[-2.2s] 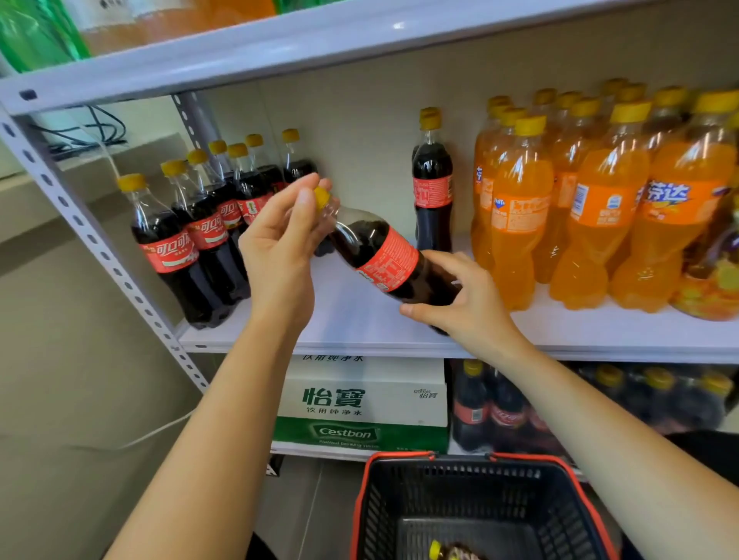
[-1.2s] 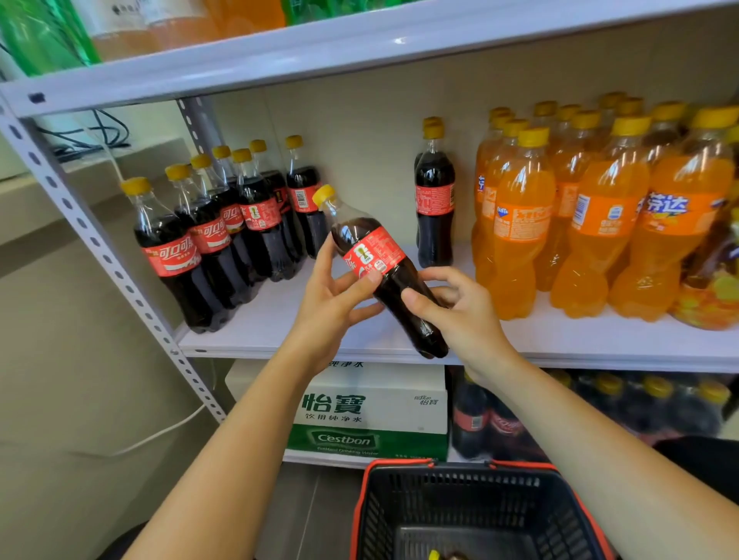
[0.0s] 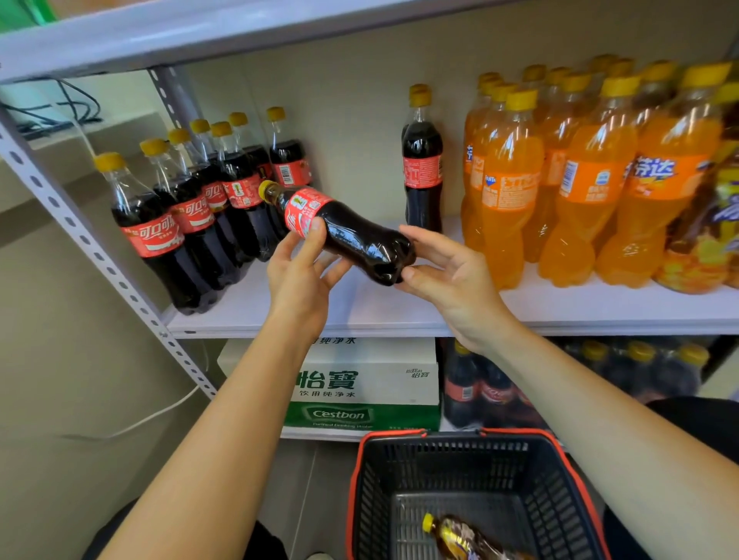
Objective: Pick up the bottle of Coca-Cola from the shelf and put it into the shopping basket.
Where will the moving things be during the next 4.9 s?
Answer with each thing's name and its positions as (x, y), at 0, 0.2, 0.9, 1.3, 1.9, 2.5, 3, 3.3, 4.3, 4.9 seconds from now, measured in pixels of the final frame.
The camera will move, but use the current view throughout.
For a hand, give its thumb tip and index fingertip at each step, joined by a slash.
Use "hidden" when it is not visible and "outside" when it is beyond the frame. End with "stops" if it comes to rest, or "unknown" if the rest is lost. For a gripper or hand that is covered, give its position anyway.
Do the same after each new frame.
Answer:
Coca-Cola bottle with red label and yellow cap: (339, 231) (336, 227) (367, 215) (414, 195) (419, 189) stops
Coca-Cola bottle with red label and yellow cap: (245, 192) (245, 192) (245, 192) (245, 192) (256, 193) (330, 219) (379, 233) (364, 240) (358, 237) (385, 227)
left hand: (320, 220)/(320, 225) (322, 222)/(308, 221) (365, 236)/(337, 194) (282, 231)/(248, 223) (287, 235)/(253, 218) (344, 275)/(336, 249) (331, 242)/(349, 237) (347, 233)/(348, 199) (367, 246)/(324, 198) (379, 236)/(353, 198)
right hand: (400, 276)/(403, 228) (394, 290)/(399, 235) (374, 276)/(384, 235) (401, 248)/(420, 217) (408, 243)/(426, 214) (383, 296)/(396, 255) (371, 292)/(381, 247) (373, 297)/(380, 248) (376, 300)/(376, 268) (393, 277)/(401, 224)

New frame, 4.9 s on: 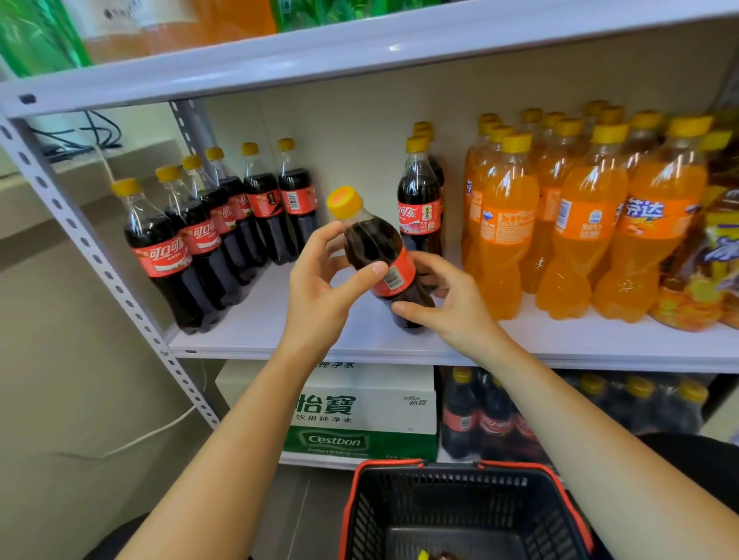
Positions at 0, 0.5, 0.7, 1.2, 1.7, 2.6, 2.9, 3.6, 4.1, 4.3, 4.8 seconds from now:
Coca-Cola bottle with red label and yellow cap: (385, 261) (388, 265) (381, 271) (387, 270) (386, 257) (345, 287) (337, 300) (348, 281) (400, 237) (413, 236) (420, 235)
left hand: (380, 266)/(356, 229) (358, 226)/(346, 185) (358, 225)/(358, 206) (338, 217)/(353, 189) (355, 225)/(339, 207) (342, 334)/(326, 286) (349, 373)/(332, 305) (352, 366)/(342, 326) (318, 292)/(318, 279) (309, 252)/(295, 243) (324, 241)/(300, 230)
right hand: (393, 305)/(402, 253) (392, 301)/(398, 243) (389, 307)/(394, 249) (392, 303)/(396, 245) (387, 304)/(397, 254) (352, 316)/(348, 280) (342, 293)/(337, 302) (356, 294)/(353, 286) (398, 285)/(418, 229) (405, 280)/(431, 230) (413, 294)/(437, 249)

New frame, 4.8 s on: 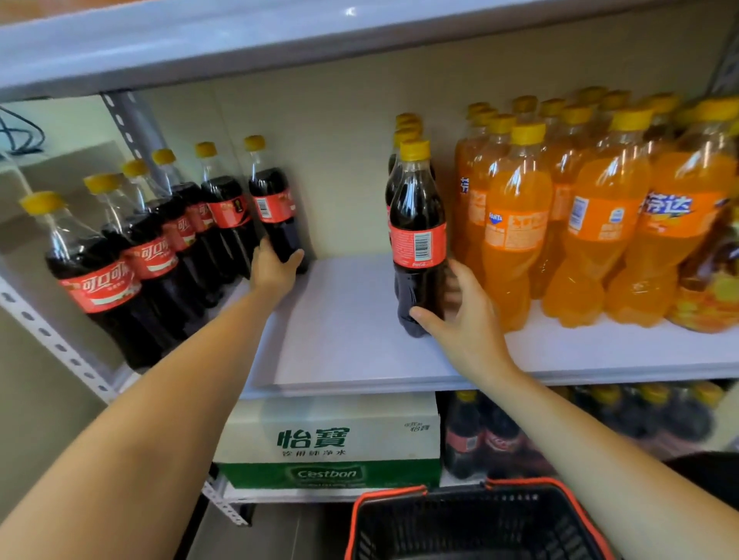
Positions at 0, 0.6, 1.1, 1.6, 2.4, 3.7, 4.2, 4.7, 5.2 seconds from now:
Coca-Cola bottle with red label and yellow cap: (274, 207) (299, 243) (321, 273) (303, 289) (325, 275) (323, 329) (336, 356) (349, 365) (352, 360)
left hand: (300, 250)/(272, 238) (320, 304)/(303, 281) (245, 302)/(289, 322) (292, 286)/(296, 257) (297, 263)/(302, 246) (334, 338)/(315, 293) (327, 329)/(318, 310) (338, 334)/(331, 319) (354, 351)/(335, 315)
right hand: (410, 310)/(434, 257) (378, 364)/(381, 331) (323, 342)/(339, 298) (329, 341)/(319, 321) (379, 352)/(381, 321) (402, 385)/(393, 363) (424, 379)/(402, 374) (419, 402)/(413, 371) (428, 393)/(425, 352)

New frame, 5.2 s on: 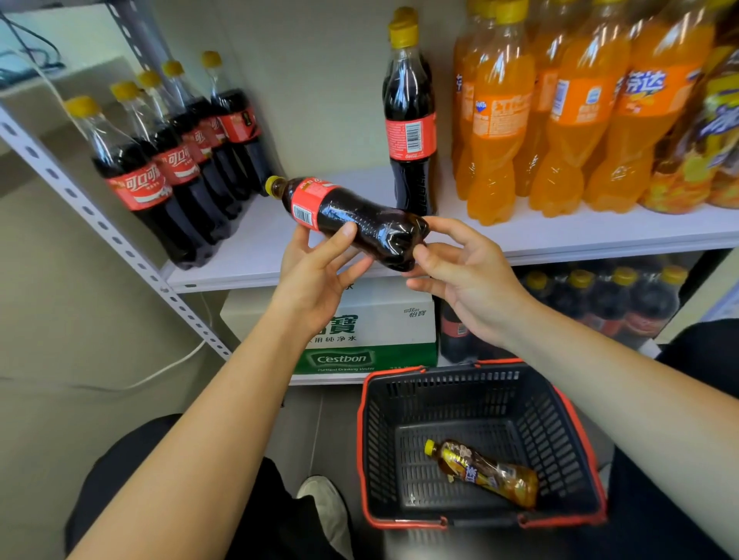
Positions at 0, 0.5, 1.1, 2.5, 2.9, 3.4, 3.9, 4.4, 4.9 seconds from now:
Coca-Cola bottle with red label and yellow cap: (350, 219) (352, 219) (346, 195) (399, 313) (402, 313) (394, 304) (352, 235) (307, 173) (341, 126)
left hand: (354, 226)/(339, 205) (349, 223)/(344, 217) (372, 235)/(295, 168) (420, 327)/(417, 270) (421, 318)/(415, 263) (396, 282)/(385, 236) (347, 247)/(341, 213) (329, 211)/(322, 195) (356, 163)/(330, 145)
right hand: (413, 252)/(412, 224) (412, 244)/(416, 205) (405, 273)/(404, 233) (416, 305)/(404, 274) (426, 267)/(413, 245) (420, 296)/(408, 255) (379, 302)/(380, 259) (378, 261)/(383, 232) (392, 281)/(391, 250)

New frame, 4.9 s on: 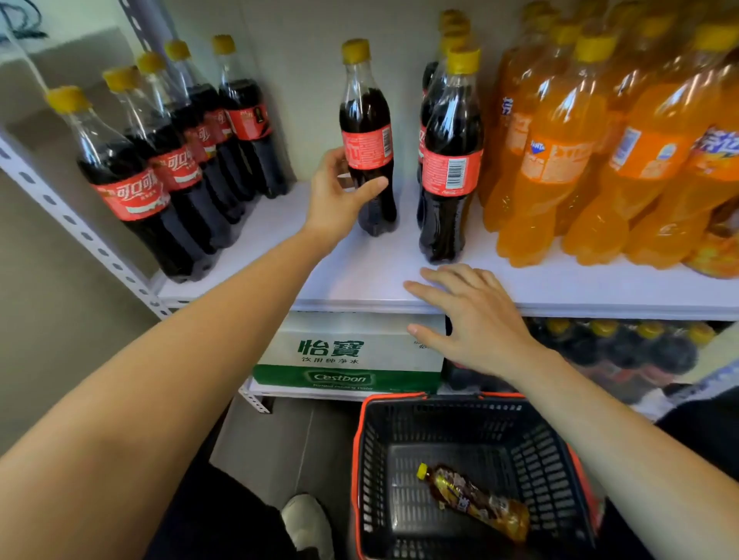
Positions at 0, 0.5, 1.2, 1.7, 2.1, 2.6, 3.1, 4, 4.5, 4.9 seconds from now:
Coca-Cola bottle with red label and yellow cap: (368, 143) (391, 120) (395, 113) stops
Coca-Cola bottle with cartoon label and yellow cap: (248, 121) (248, 121) (250, 120) (260, 117) (284, 135) (326, 196) (436, 296) (479, 324) (486, 352) (485, 333)
left hand: (379, 183)/(351, 158) (399, 183)/(375, 158) (289, 177)/(256, 160) (291, 165)/(254, 153) (313, 188)/(283, 178) (358, 262)/(340, 240) (426, 364)/(393, 326) (450, 376)/(445, 336) (476, 398)/(463, 351) (460, 377)/(461, 345)
right hand: (412, 324)/(411, 284) (415, 323)/(409, 284) (382, 321)/(374, 276) (377, 310)/(372, 278) (376, 308)/(369, 276) (391, 280)/(397, 245) (443, 262)/(423, 250) (491, 256)/(466, 245) (482, 283)/(457, 252) (498, 252)/(471, 235)

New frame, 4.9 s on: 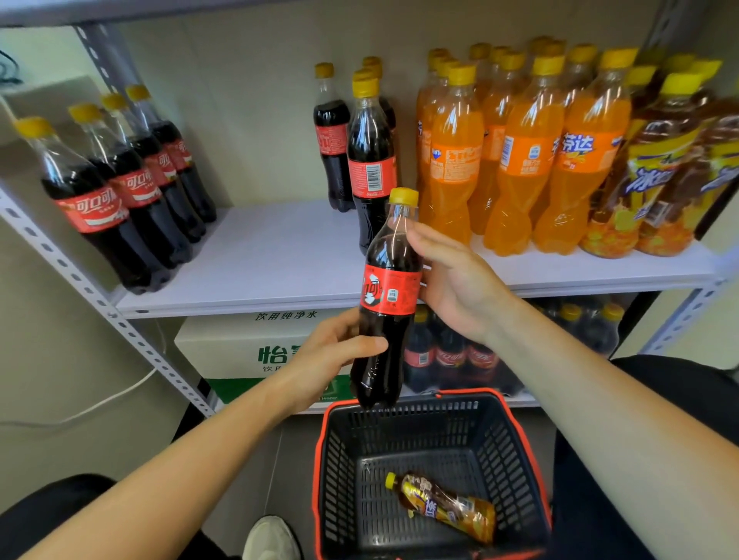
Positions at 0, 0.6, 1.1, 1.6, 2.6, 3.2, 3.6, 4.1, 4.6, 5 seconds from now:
Coca-Cola bottle with cartoon label and yellow cap: (389, 294) (380, 297) (377, 292) (376, 299) (298, 235) (300, 231) (297, 214) (292, 172) (331, 153) (332, 152)
left hand: (385, 347)/(391, 325) (379, 344)/(355, 298) (369, 340)/(348, 290) (364, 347)/(360, 304) (316, 245)/(329, 243) (313, 234)/(329, 233) (321, 234)/(325, 227) (327, 225)/(294, 193) (350, 206)/(321, 173) (340, 235)/(319, 199)
right hand: (407, 235)/(387, 225) (421, 246)/(415, 225) (429, 242)/(418, 223) (438, 234)/(427, 204) (357, 293)/(362, 245) (356, 289)/(365, 229) (370, 271)/(369, 229) (372, 326)/(367, 276) (374, 320)/(367, 276) (371, 330)/(365, 274)

